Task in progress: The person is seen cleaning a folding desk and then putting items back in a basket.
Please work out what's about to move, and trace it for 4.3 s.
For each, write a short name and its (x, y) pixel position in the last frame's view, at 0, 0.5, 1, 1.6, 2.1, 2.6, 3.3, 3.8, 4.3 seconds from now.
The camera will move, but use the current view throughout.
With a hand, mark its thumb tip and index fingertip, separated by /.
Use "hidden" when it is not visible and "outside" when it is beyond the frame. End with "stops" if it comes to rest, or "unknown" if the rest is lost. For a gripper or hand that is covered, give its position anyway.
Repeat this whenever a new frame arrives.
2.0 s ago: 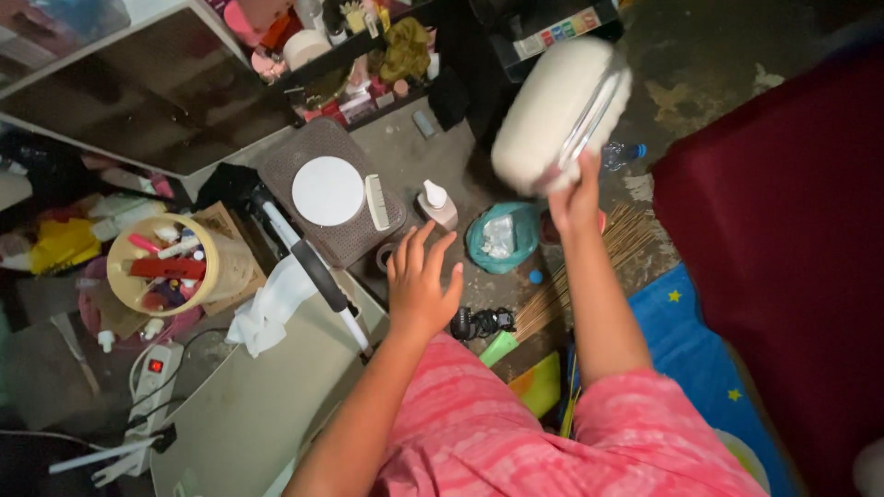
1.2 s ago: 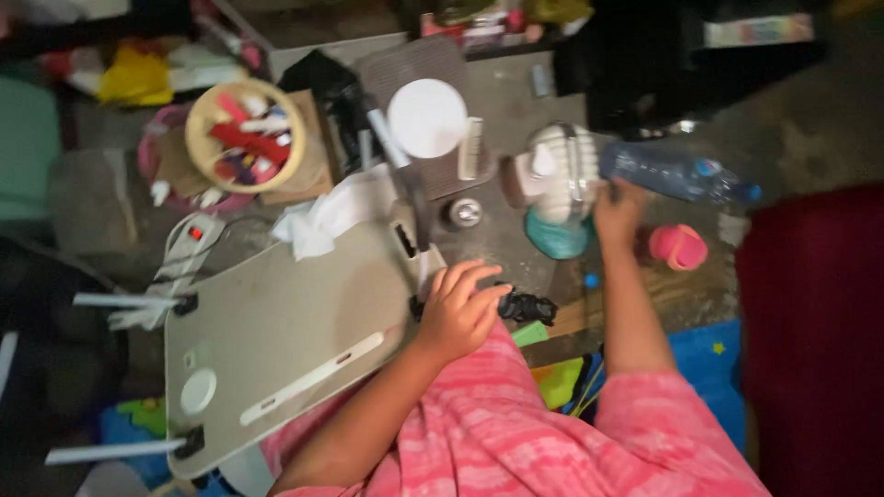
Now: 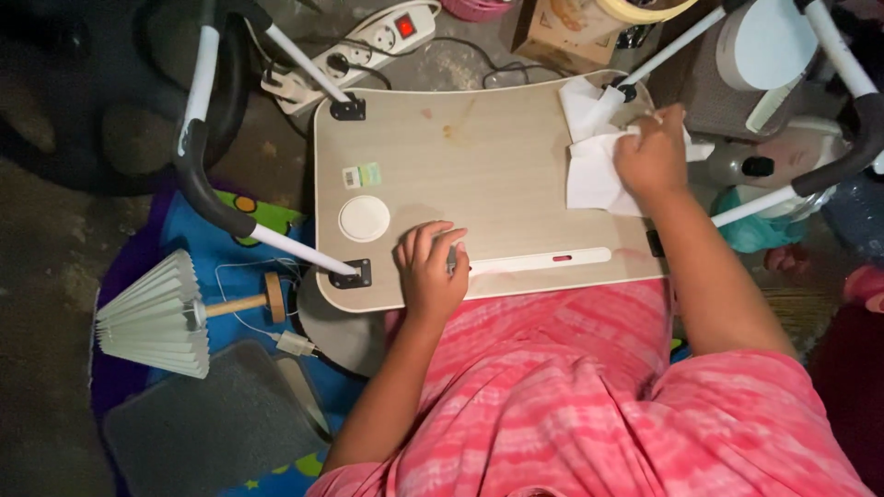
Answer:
beige folding lap desk: (486, 193) (493, 186) (494, 191) (499, 196) (506, 180) (510, 185) (506, 187) (516, 196) (510, 195)
white tissue: (601, 159) (435, 190) (560, 119) (573, 115) (599, 106) (433, 134) (456, 162) (542, 266) (517, 278)
left hand: (462, 247)/(462, 232) (448, 245)/(435, 220) (458, 241)/(437, 212) (458, 247)/(431, 215) (443, 252)/(427, 226) (367, 246)/(360, 236) (356, 258)/(357, 243) (347, 261)/(339, 242) (371, 271)/(328, 276)
right hand: (625, 140)/(631, 128) (456, 220)/(443, 198) (535, 144)/(521, 136) (526, 128)/(546, 108) (549, 136)/(539, 111) (444, 180)/(412, 164) (444, 209)/(426, 179) (560, 314)/(534, 306) (536, 324)/(505, 310)

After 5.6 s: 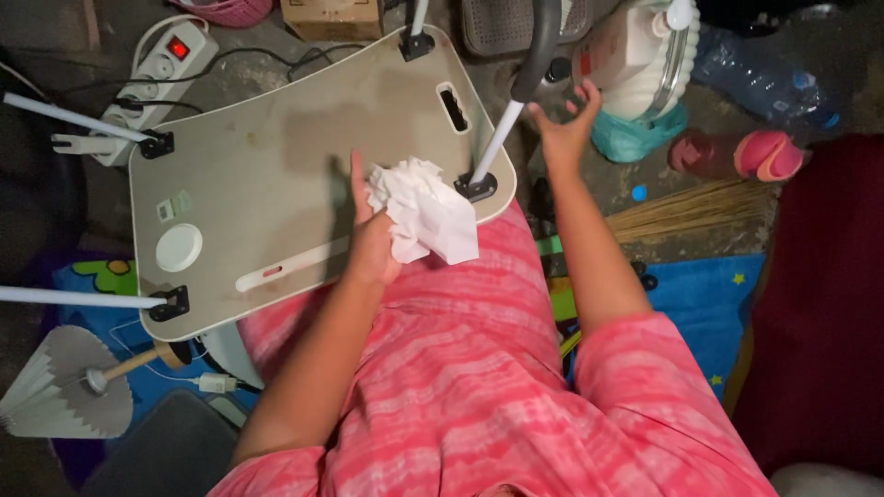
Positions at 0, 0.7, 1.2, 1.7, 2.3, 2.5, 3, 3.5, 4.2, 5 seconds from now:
white tissue: (421, 210) (402, 188) (341, 284) (322, 269) (344, 277) (351, 270) (470, 209) (517, 201) (514, 236) (276, 220)
clear bottle with black flip cap: (550, 76) (541, 232) (412, 315) (402, 308) (431, 271) (446, 262) (614, 202) (573, 107) (573, 92) (573, 92)
left hand: (404, 200)/(365, 150) (386, 201)/(381, 167) (349, 288)/(342, 266) (295, 261)/(297, 229) (311, 267)/(327, 234) (319, 260)/(339, 226) (448, 193)/(457, 145) (505, 181)/(515, 145) (494, 231)/(494, 217) (168, 278)/(136, 270)
right hand: (535, 103)/(585, 76) (518, 259)/(552, 183) (397, 351)/(379, 274) (388, 356)/(368, 282) (396, 314)/(344, 261) (412, 308)/(364, 253) (582, 213)/(665, 178) (557, 106)/(609, 80) (584, 200)/(537, 172) (291, 255)/(281, 233)

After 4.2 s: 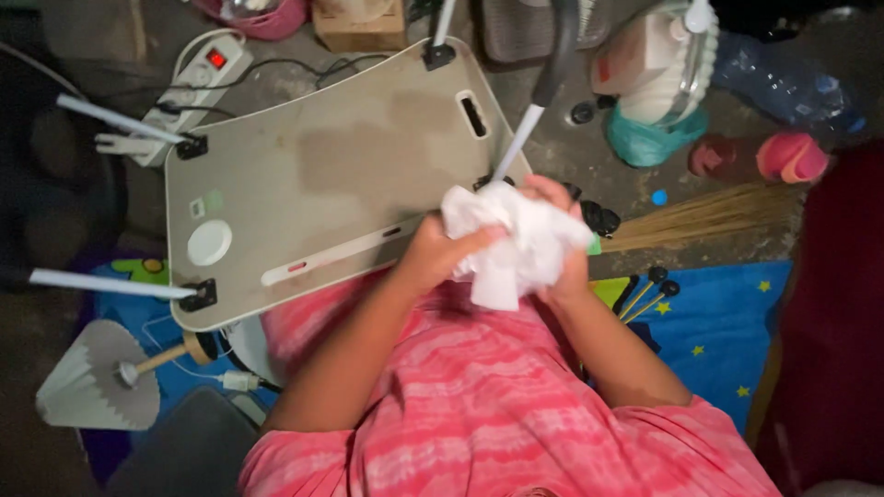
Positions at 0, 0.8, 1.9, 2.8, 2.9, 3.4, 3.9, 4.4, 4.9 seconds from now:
beige folding lap desk: (338, 186) (315, 194) (335, 181) (335, 174) (335, 172) (327, 179) (340, 192) stops
white tissue: (511, 240) (285, 228) (382, 70) (396, 64) (364, 82) (242, 253) (260, 295) (392, 247) (211, 309)
left hand: (492, 235)/(492, 223) (182, 278)/(153, 269) (143, 265)/(160, 263) (147, 265)/(163, 262) (146, 262)/(160, 257) (134, 269)/(146, 262) (142, 280)/(155, 269) (123, 287)/(140, 270) (103, 315)/(165, 268)
right hand: (575, 204)/(532, 180) (298, 261)/(290, 241) (378, 95)/(371, 69) (388, 88)/(380, 65) (356, 111)/(345, 87) (266, 279)/(230, 274) (291, 322)/(239, 308) (406, 282)/(374, 259) (236, 337)/(194, 322)

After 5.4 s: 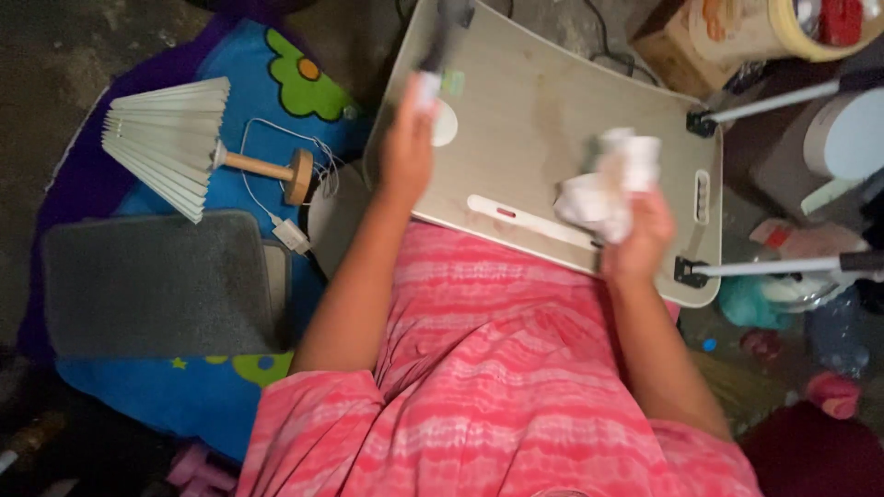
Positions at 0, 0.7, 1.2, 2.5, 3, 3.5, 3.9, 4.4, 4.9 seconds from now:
beige folding lap desk: (550, 155) (531, 140) (534, 145) (504, 114) (511, 109) (515, 106) (523, 120) (514, 96) (522, 103)
white tissue: (610, 182) (408, 161) (372, 184) (424, 35) (407, 96) (508, 67) (569, 85) (513, 52) (521, 55)
left hand: (427, 114)/(415, 76) (504, 230)/(508, 197) (499, 242)/(517, 210) (352, 121)/(345, 101) (353, 119)/(350, 99) (364, 117)/(352, 95) (523, 198)/(507, 182) (468, 66)/(451, 77) (393, 44)/(396, 71)
right hand: (635, 194)/(628, 176) (422, 202)/(387, 183) (395, 197)/(388, 194) (431, 71)/(404, 44) (429, 122)/(399, 109) (528, 85)/(520, 76) (595, 87)/(587, 69) (502, 75)/(494, 59) (513, 79)/(496, 53)

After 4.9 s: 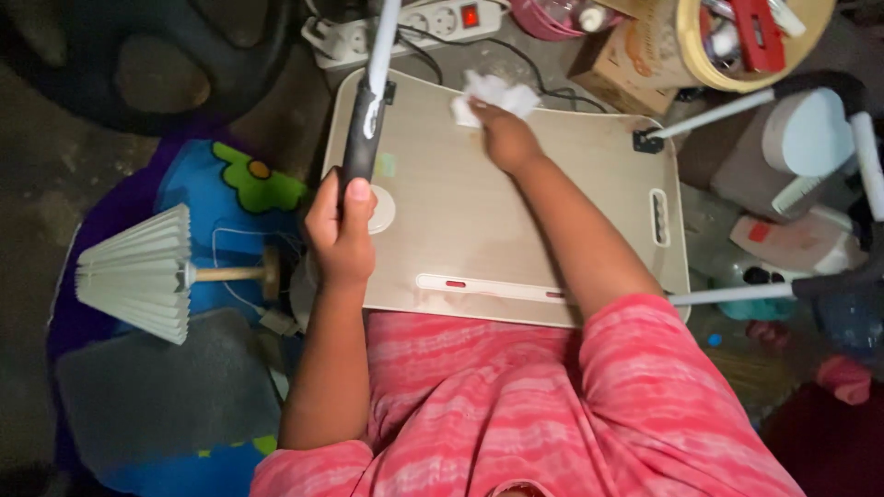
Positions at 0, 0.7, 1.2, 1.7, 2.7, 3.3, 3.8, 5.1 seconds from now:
beige folding lap desk: (500, 204) (544, 202) (580, 209) (621, 227) (617, 236) (599, 230) (562, 208) (553, 208)
white tissue: (495, 99) (628, 288) (742, 314) (741, 274) (716, 310) (734, 294) (666, 143) (560, 202)
left hand: (358, 181)/(367, 196) (539, 261)/(520, 213) (828, 274)/(816, 229) (738, 262)/(725, 249) (658, 278)/(662, 293) (673, 291)/(668, 245) (581, 268)/(575, 221) (520, 248)/(493, 208)
right hand: (491, 124)/(468, 101) (629, 327)/(620, 289) (723, 345)/(723, 323) (728, 303)/(724, 283) (708, 345)/(703, 324) (719, 321)/(713, 294) (671, 171)/(664, 156) (578, 226)/(559, 209)

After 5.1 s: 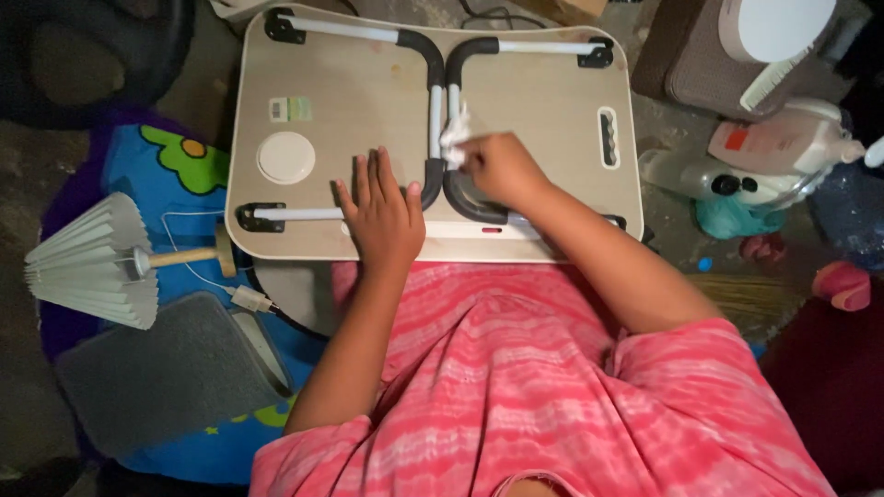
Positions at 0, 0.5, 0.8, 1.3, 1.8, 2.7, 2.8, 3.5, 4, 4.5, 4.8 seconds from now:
beige folding lap desk: (439, 141) (443, 154) (443, 158) (420, 145) (402, 135) (394, 116) (396, 118) (402, 122) (406, 137) (450, 156) (495, 156)
white tissue: (456, 135) (463, 176) (566, 210) (371, 197) (389, 80) (247, 38) (286, 32) (434, 26) (533, 88) (620, 251) (683, 236)
left hand: (415, 186)/(379, 151) (409, 189)/(379, 156) (384, 196)/(370, 162) (313, 193)/(301, 167) (316, 187)/(294, 161) (319, 180)/(294, 155) (319, 182)/(295, 156) (316, 180)/(297, 157) (339, 169)/(321, 139) (587, 257)/(591, 234) (662, 262)/(657, 223)
right hand: (478, 157)/(459, 143) (510, 206)/(481, 187) (599, 227)/(577, 227) (402, 228)/(377, 224) (417, 89)/(397, 86) (290, 67)/(266, 53) (311, 52)/(313, 45) (469, 24)/(448, 24) (557, 95)/(546, 69) (696, 250)/(707, 186) (683, 246)/(693, 220)

